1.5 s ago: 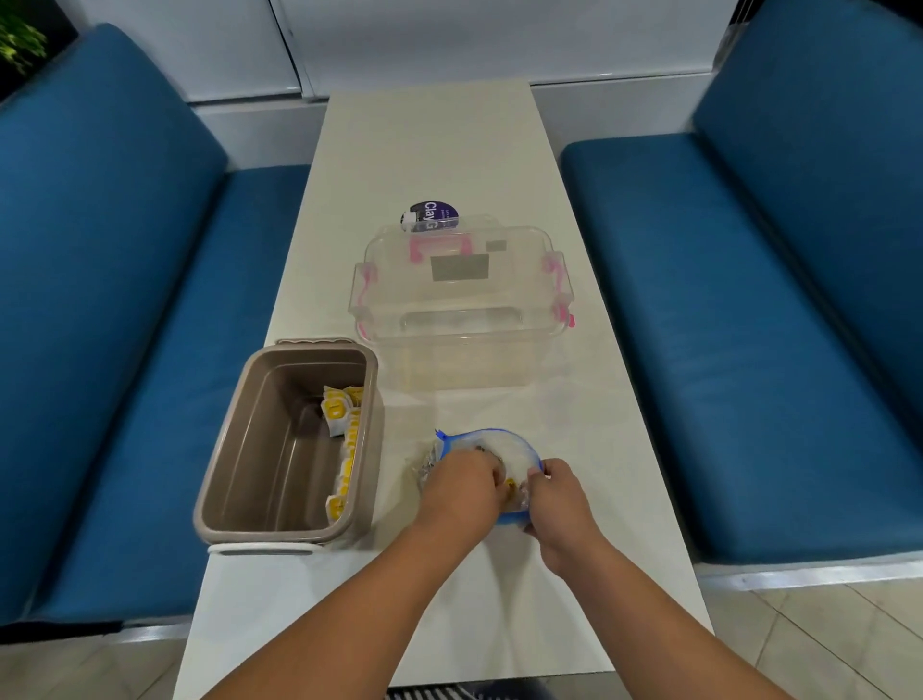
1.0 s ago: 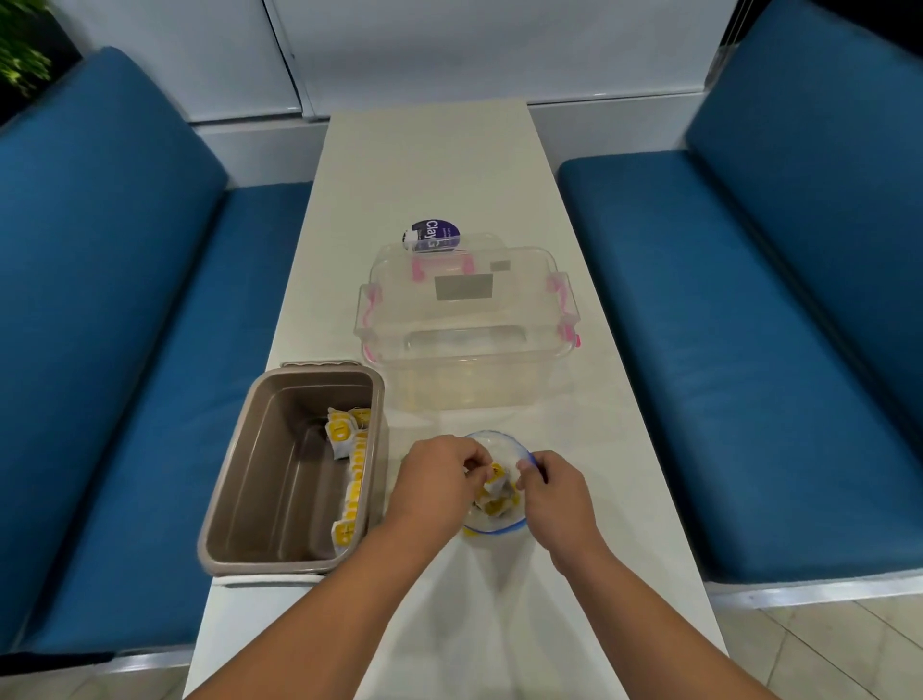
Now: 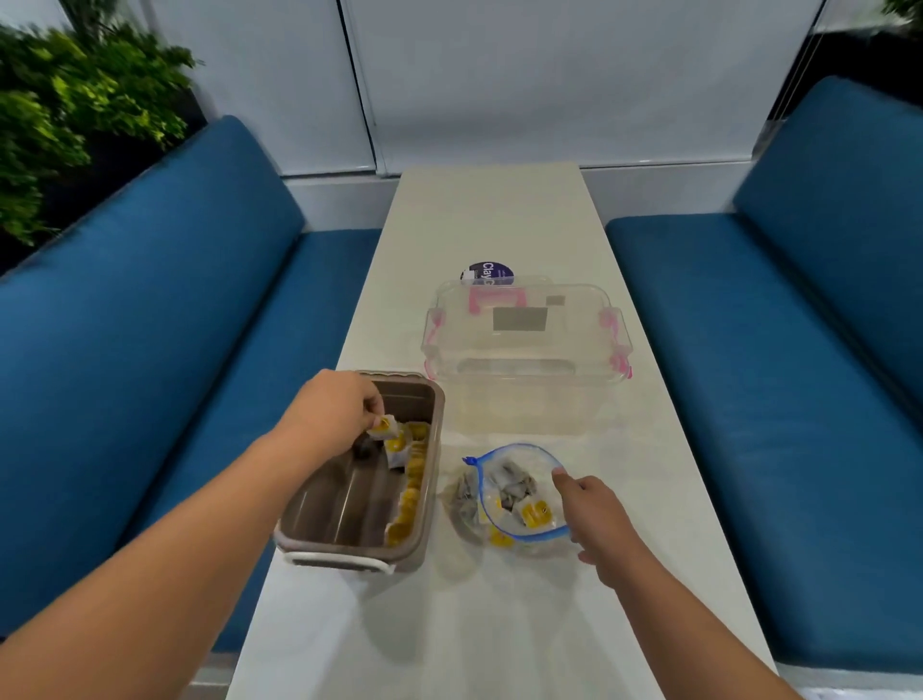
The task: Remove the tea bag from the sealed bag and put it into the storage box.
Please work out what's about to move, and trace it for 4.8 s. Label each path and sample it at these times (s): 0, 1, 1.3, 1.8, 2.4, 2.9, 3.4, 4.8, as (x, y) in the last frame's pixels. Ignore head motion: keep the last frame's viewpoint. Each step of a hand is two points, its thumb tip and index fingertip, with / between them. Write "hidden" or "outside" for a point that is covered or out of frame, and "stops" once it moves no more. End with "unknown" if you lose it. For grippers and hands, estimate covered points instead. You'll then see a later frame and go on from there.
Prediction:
clear zip bag with blue seal: (512, 495) (519, 489) (519, 493) (518, 496) (540, 514) (541, 512) (539, 509) (513, 500)
white tea bag with yellow tag: (384, 427) (391, 457) (396, 453) stops
white tea bag with yellow tag: hidden hidden hidden hidden hidden (546, 510) (535, 520) (394, 464)
left hand: (371, 413)/(379, 419) (383, 467)/(376, 455) (390, 470)/(377, 459) (400, 430)/(388, 419) (535, 510)/(524, 513) (543, 496)/(540, 495) (528, 488)/(538, 486) (379, 456)/(390, 456)
right hand: (560, 467)/(560, 498) (560, 506)/(550, 492) (562, 506)/(551, 495) (561, 483)/(553, 494) (570, 495)/(555, 511) (569, 496)/(556, 512) (568, 491)/(552, 505) (561, 482)/(547, 497)

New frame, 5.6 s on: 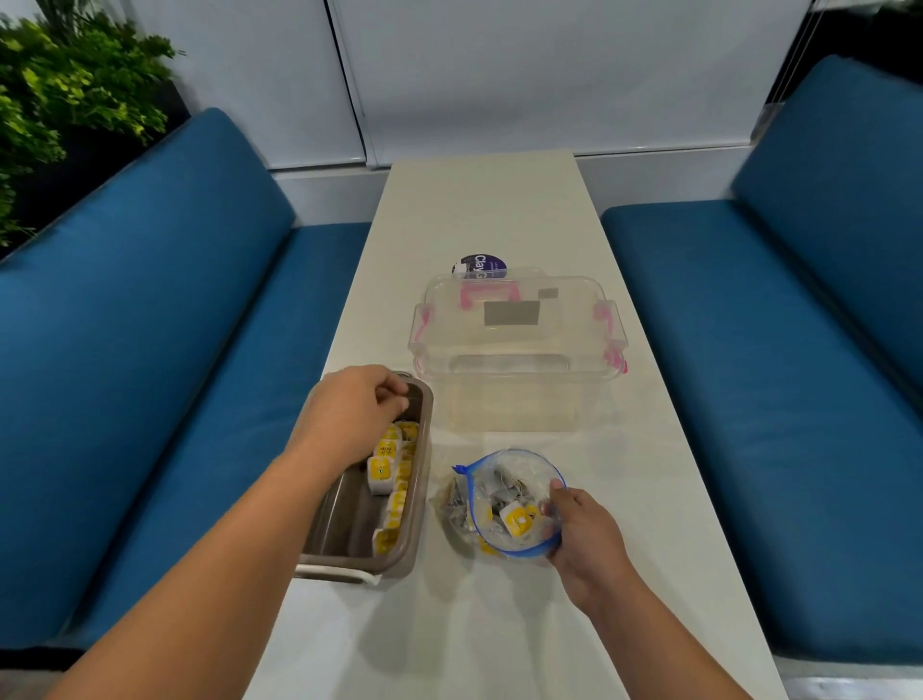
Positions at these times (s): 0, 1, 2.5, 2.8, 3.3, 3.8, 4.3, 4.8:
clear zip bag with blue seal: (506, 504) (528, 517) (500, 502) (498, 503) (500, 503) (501, 506) (500, 505) (513, 526)
white tea bag with yellow tag: hidden (536, 529) (368, 462) (365, 493) (377, 481) stops
left hand: (403, 398)/(406, 393) (524, 524)/(522, 523) (358, 447)/(367, 449) (354, 484)/(365, 482) (369, 478)/(371, 465) (382, 495)/(368, 437) (373, 479)/(363, 426) (509, 490)/(511, 485)
right hand: (553, 486)/(539, 501) (560, 507)/(550, 517) (549, 480)/(540, 490) (547, 483)/(537, 492) (549, 486)/(538, 494) (550, 489)/(545, 502) (551, 491)/(547, 509) (548, 501)/(534, 517)

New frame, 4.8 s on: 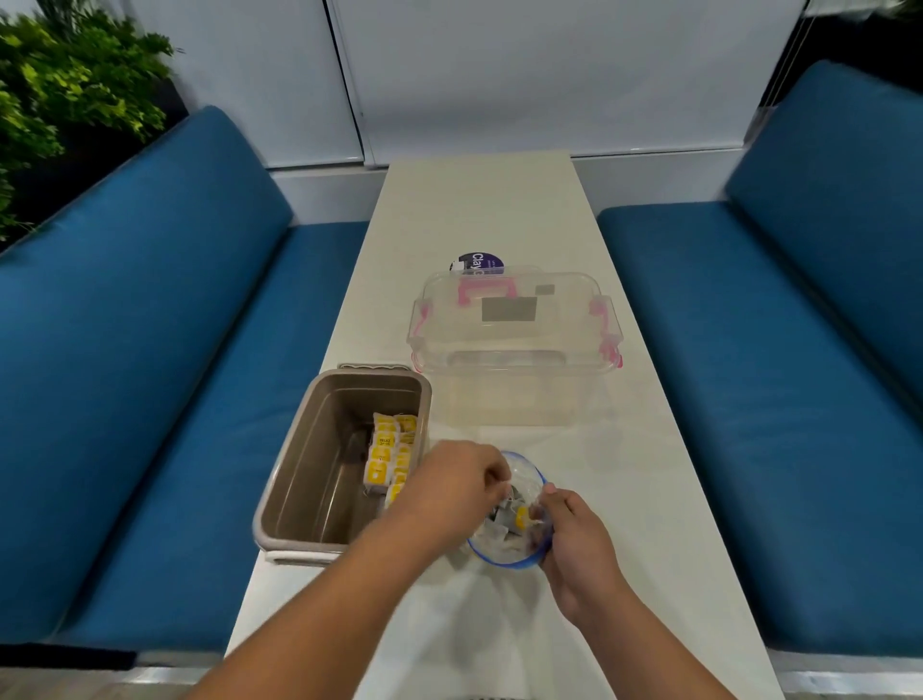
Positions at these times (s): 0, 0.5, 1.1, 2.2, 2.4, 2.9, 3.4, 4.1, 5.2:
clear zip bag with blue seal: (511, 517) (523, 542) (523, 544) (515, 530) (497, 523) (497, 515) (502, 517) (502, 518) (525, 531)
white tea bag with yellow tag: hidden (531, 537) (538, 547) (506, 494) (465, 444) (365, 455) (377, 485) (372, 486) (370, 503)
left hand: (506, 479)/(509, 475) (498, 541)/(509, 538) (522, 519)/(520, 518) (504, 482)/(507, 475) (462, 433)/(463, 431) (362, 446)/(364, 445) (362, 470)/(373, 468) (374, 492)/(365, 478) (524, 503)/(532, 507)
right hand: (545, 492)/(531, 508) (553, 509)/(541, 530) (557, 515)/(541, 533) (552, 504)/(532, 515) (552, 499)/(533, 514) (552, 491)/(533, 507) (555, 495)/(536, 509) (556, 498)/(537, 509) (558, 502)/(540, 515)

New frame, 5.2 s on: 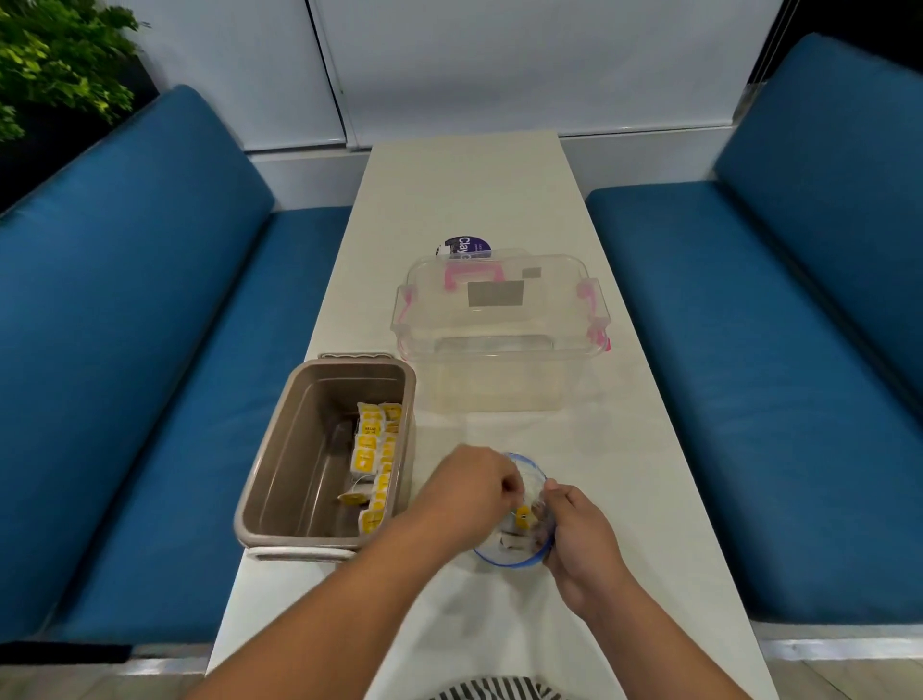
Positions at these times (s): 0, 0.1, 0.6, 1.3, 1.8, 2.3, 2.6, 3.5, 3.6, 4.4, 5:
clear zip bag with blue seal: (513, 517) (513, 513) (512, 522) (515, 515) (495, 507) (481, 499) (483, 503) (480, 506) (479, 506) (478, 505) (512, 509)
white tea bag with yellow tag: hidden hidden hidden (524, 533) (479, 452) (352, 457) (334, 515) (363, 482) stops
left hand: (512, 489)/(520, 493) (516, 515)/(520, 517) (515, 536)/(510, 532) (518, 521)/(527, 513) (466, 445)/(472, 445) (347, 449)/(352, 452) (328, 494)/(335, 504) (347, 465)/(354, 457) (346, 461)/(352, 452) (396, 413)/(392, 416) (501, 497)/(515, 502)
right hand: (546, 487)/(529, 500) (546, 489)/(529, 502) (552, 499)/(536, 510) (550, 492)/(534, 503) (543, 478)/(529, 494) (533, 472)/(517, 490) (535, 479)/(517, 495) (533, 486)/(516, 500) (533, 487)/(517, 499) (527, 486)/(516, 497) (533, 521)/(530, 530)

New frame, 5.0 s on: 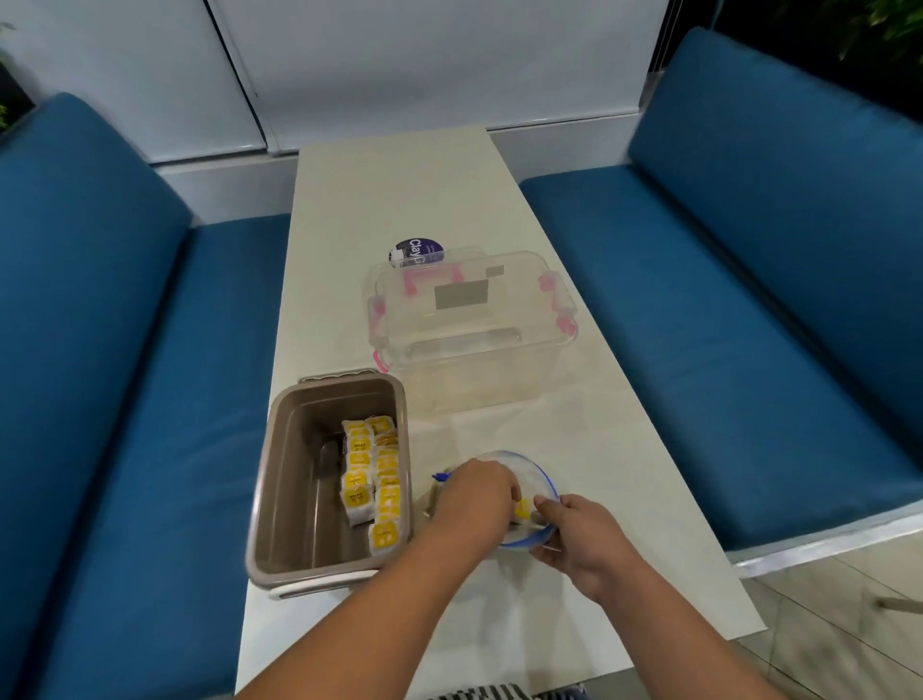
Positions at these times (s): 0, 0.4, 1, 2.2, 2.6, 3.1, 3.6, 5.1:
clear zip bag with blue seal: (513, 498) (531, 494) (534, 498) (505, 492) (490, 490) (493, 501) (491, 504) (532, 501)
white tea bag with yellow tag: (521, 509) (533, 489) (540, 506) (498, 439) (364, 448) (355, 520) (354, 522) (359, 511)
left hand: (503, 489)/(515, 491) (520, 494)/(521, 488) (533, 501)/(530, 503) (497, 430)/(490, 434) (359, 437)/(363, 435) (346, 516)/(350, 515) (342, 499)/(346, 488) (518, 491)/(527, 492)
right hand: (534, 505)/(533, 514) (556, 499)/(540, 497) (558, 489)/(549, 493) (541, 467)/(533, 471) (530, 477)/(537, 477) (538, 491)/(546, 497) (537, 499)/(541, 505) (542, 537)/(522, 510)

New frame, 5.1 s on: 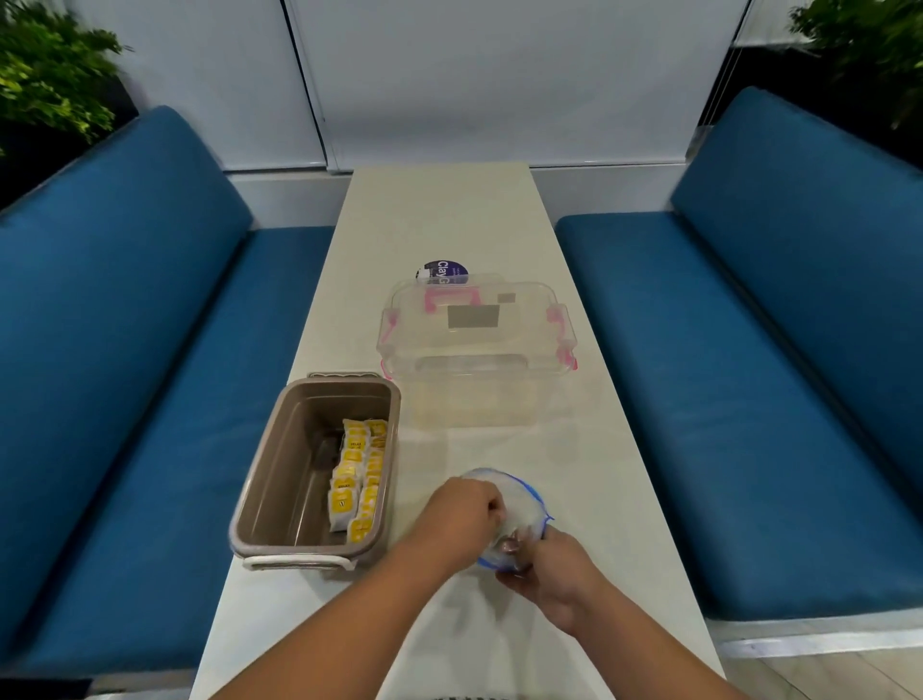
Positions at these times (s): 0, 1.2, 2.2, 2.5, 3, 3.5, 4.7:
clear zip bag with blue seal: (508, 522) (499, 524) (473, 523) (464, 514) (458, 512) (456, 514) (454, 520)
white tea bag with yellow tag: hidden (503, 516) (464, 453) (373, 420) (331, 518) (333, 513) (343, 515)
left hand: (492, 508)/(502, 511) (493, 506)/(499, 512) (463, 445)/(469, 438) (375, 413)/(385, 403) (327, 507)/(340, 505) (324, 496)/(338, 495) (340, 509)/(340, 493)
right hand: (512, 559)/(496, 530) (532, 492)/(499, 501) (513, 486)/(487, 491) (506, 483)/(484, 489) (501, 489)/(473, 489) (499, 498)/(473, 495) (495, 510)/(473, 504)

